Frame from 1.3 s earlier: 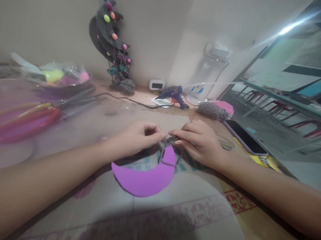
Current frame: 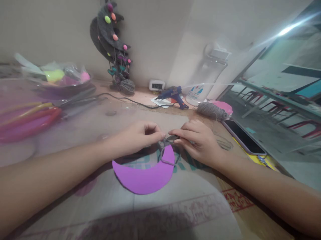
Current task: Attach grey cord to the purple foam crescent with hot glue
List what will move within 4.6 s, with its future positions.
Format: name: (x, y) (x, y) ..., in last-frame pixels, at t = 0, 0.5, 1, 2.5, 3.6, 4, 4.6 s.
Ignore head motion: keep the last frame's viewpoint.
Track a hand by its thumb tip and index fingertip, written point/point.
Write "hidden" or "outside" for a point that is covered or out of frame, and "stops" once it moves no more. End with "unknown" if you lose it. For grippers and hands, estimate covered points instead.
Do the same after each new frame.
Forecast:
purple foam crescent: (146, 180) (146, 183) (146, 182) (155, 167) (151, 163) stops
grey cord: (167, 141) (166, 143) (166, 143) (161, 139) (161, 132) stops
blue hot glue gun: (173, 93) (173, 93) (173, 93) (172, 94) (199, 135) (196, 135) (194, 136)
left hand: (167, 135)/(158, 144) (167, 136)/(158, 145) (167, 136)/(158, 145) (162, 125)/(157, 134) (159, 122)/(152, 131) stops
right hand: (174, 141)/(169, 134) (174, 142)/(168, 135) (174, 142)/(168, 135) (171, 103)/(175, 100) (189, 142)/(189, 143) (186, 142)/(189, 142) (185, 142)/(190, 144)

